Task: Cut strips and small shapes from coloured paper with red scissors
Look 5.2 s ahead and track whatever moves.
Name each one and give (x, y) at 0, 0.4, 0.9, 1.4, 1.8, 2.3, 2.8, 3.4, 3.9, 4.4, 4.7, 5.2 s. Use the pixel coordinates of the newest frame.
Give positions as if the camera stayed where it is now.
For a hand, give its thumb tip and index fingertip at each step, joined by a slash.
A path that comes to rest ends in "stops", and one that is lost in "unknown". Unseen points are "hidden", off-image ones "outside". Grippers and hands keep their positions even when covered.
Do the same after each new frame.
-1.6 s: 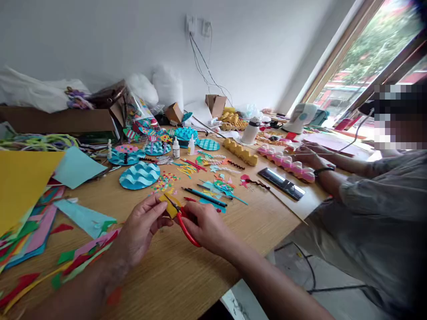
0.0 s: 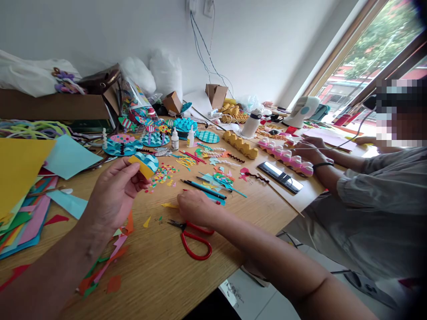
red scissors: (192, 236) (192, 236) (192, 236) (192, 236) (192, 236) (192, 236) (190, 223) (188, 177) (191, 210) (186, 210) stops
small yellow paper piece: (141, 167) (141, 169) (141, 168) (151, 175) (155, 175) (162, 177) (156, 172) (164, 178) (153, 171) (156, 173) (158, 175) (161, 177)
thin yellow paper strip: (169, 205) (169, 205) (179, 175) (185, 159) hidden hidden hidden hidden hidden hidden hidden hidden
left hand: (141, 167)/(141, 167) (142, 167)/(142, 168) (141, 166)/(141, 167) (154, 172)/(152, 176) (158, 175)/(155, 181) (166, 183)/(165, 188) (159, 177)/(156, 182) (167, 183)/(169, 188) (164, 177)/(162, 180) (169, 182)/(166, 186) (169, 185)/(168, 187) (171, 186)/(170, 190)
right hand: (182, 207)/(181, 207) (188, 193)/(187, 195) (181, 208)/(180, 211) (190, 159)/(190, 163) (160, 182)/(165, 186) (176, 197)/(178, 202) (195, 228)/(197, 228) (169, 184)/(179, 181) (180, 206)/(190, 209) (179, 204)/(188, 206) stops

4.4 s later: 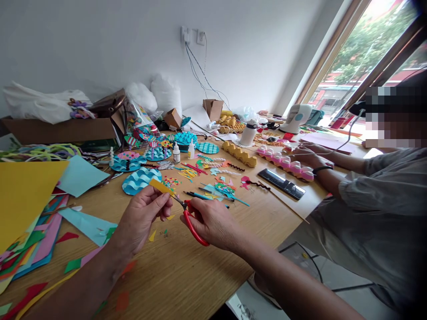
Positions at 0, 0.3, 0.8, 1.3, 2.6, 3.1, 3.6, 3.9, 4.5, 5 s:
red scissors: (190, 221) (190, 221) (190, 221) (190, 220) (189, 220) (190, 220) (190, 220) (189, 220) (192, 224) (202, 209)
small yellow paper piece: (161, 187) (163, 189) (166, 191) (166, 189) (169, 193) (171, 197) (173, 199) (174, 200) (179, 206) (175, 201)
left hand: (173, 194)/(170, 199) (173, 197)/(173, 200) (175, 198)/(174, 202) (171, 194)/(171, 197) (173, 196)/(172, 201) (175, 198)/(174, 203) (178, 202)/(176, 206) (180, 203)/(179, 207) (184, 208)/(181, 213) (178, 201)/(174, 209)
right hand: (183, 215)/(192, 217) (183, 214)/(191, 215) (185, 214)/(191, 217) (185, 214)/(192, 219) (185, 215)/(192, 221) (185, 216)/(193, 222) (186, 216)/(193, 221) (186, 216)/(192, 221) (188, 220)/(193, 226) (189, 215)/(193, 218)

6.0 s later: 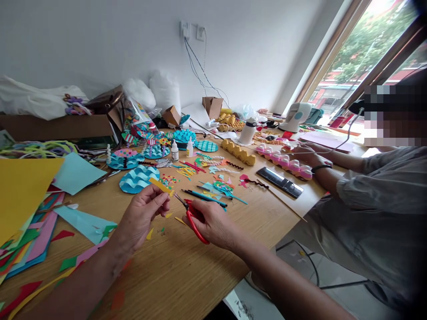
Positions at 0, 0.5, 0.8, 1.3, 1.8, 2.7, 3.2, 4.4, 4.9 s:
small yellow paper piece: (161, 186) (162, 186) (164, 188) (165, 189) (165, 189) (166, 191) (167, 192) (169, 195) (170, 196)
left hand: (170, 194)/(167, 198) (171, 196)/(173, 197) (172, 197)/(173, 199) (171, 196)/(171, 198) (170, 195)/(171, 198) (170, 195)/(171, 197) (171, 197)/(173, 199) (173, 199)/(172, 204) (175, 202)/(174, 206)

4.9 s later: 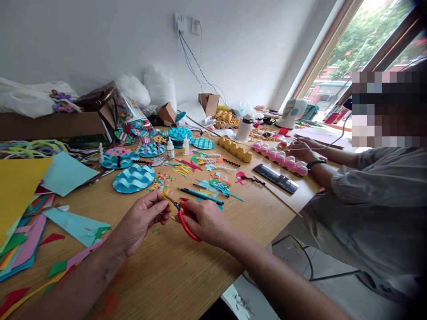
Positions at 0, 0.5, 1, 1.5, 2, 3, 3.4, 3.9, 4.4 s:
red scissors: (183, 219) (184, 219) (184, 219) (185, 218) (184, 230) (186, 256) stops
small yellow paper piece: (165, 196) (166, 198) (166, 198) (167, 199) (157, 193) (168, 204) (167, 204) stops
left hand: (170, 202)/(169, 206) (173, 203)/(171, 208) (172, 204)/(170, 209) (175, 204)/(172, 209) (160, 193)/(157, 197) (171, 206)/(167, 208) (170, 205)/(164, 207) (169, 203)/(163, 206) (166, 200)/(162, 203)
right hand: (180, 215)/(188, 221) (180, 216)/(187, 221) (181, 215)/(188, 220) (180, 214)/(188, 220) (183, 228)/(192, 231) (191, 215)/(191, 220) (183, 219)/(184, 220) (184, 221)/(184, 224) (184, 220)/(185, 221)

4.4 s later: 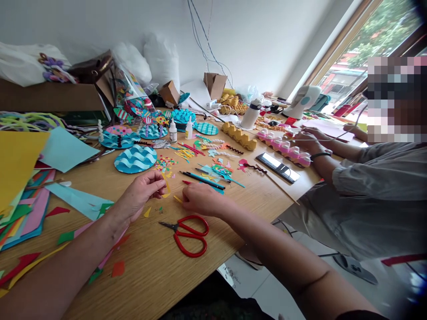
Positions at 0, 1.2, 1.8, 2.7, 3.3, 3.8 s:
small yellow paper piece: (167, 184) (159, 173) (156, 178) (156, 179) (158, 177) (184, 153)
thin yellow paper strip: (178, 199) (158, 170) (158, 173) (158, 175) (176, 158) (184, 151)
left hand: (169, 182)/(165, 184) (162, 175)/(160, 176) (165, 179)/(165, 174) (158, 177)/(159, 172) (158, 176)/(163, 168) (150, 171)/(151, 165)
right hand: (186, 202)/(187, 202) (162, 175)/(166, 177) (164, 182)/(165, 184) (160, 183)/(155, 175) (163, 180)/(163, 184) (191, 150)/(189, 152)

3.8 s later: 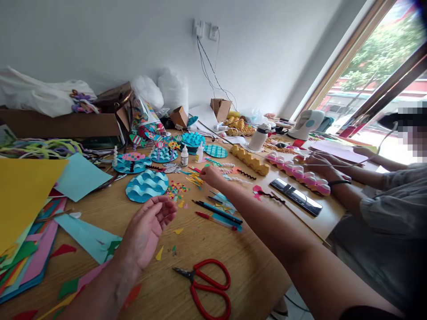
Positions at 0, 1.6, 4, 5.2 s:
left hand: (164, 205)/(167, 198) outside/(48, 22) unknown
right hand: (202, 175)/(201, 177) outside (199, 210)/(189, 217) (84, 231)/(79, 237)

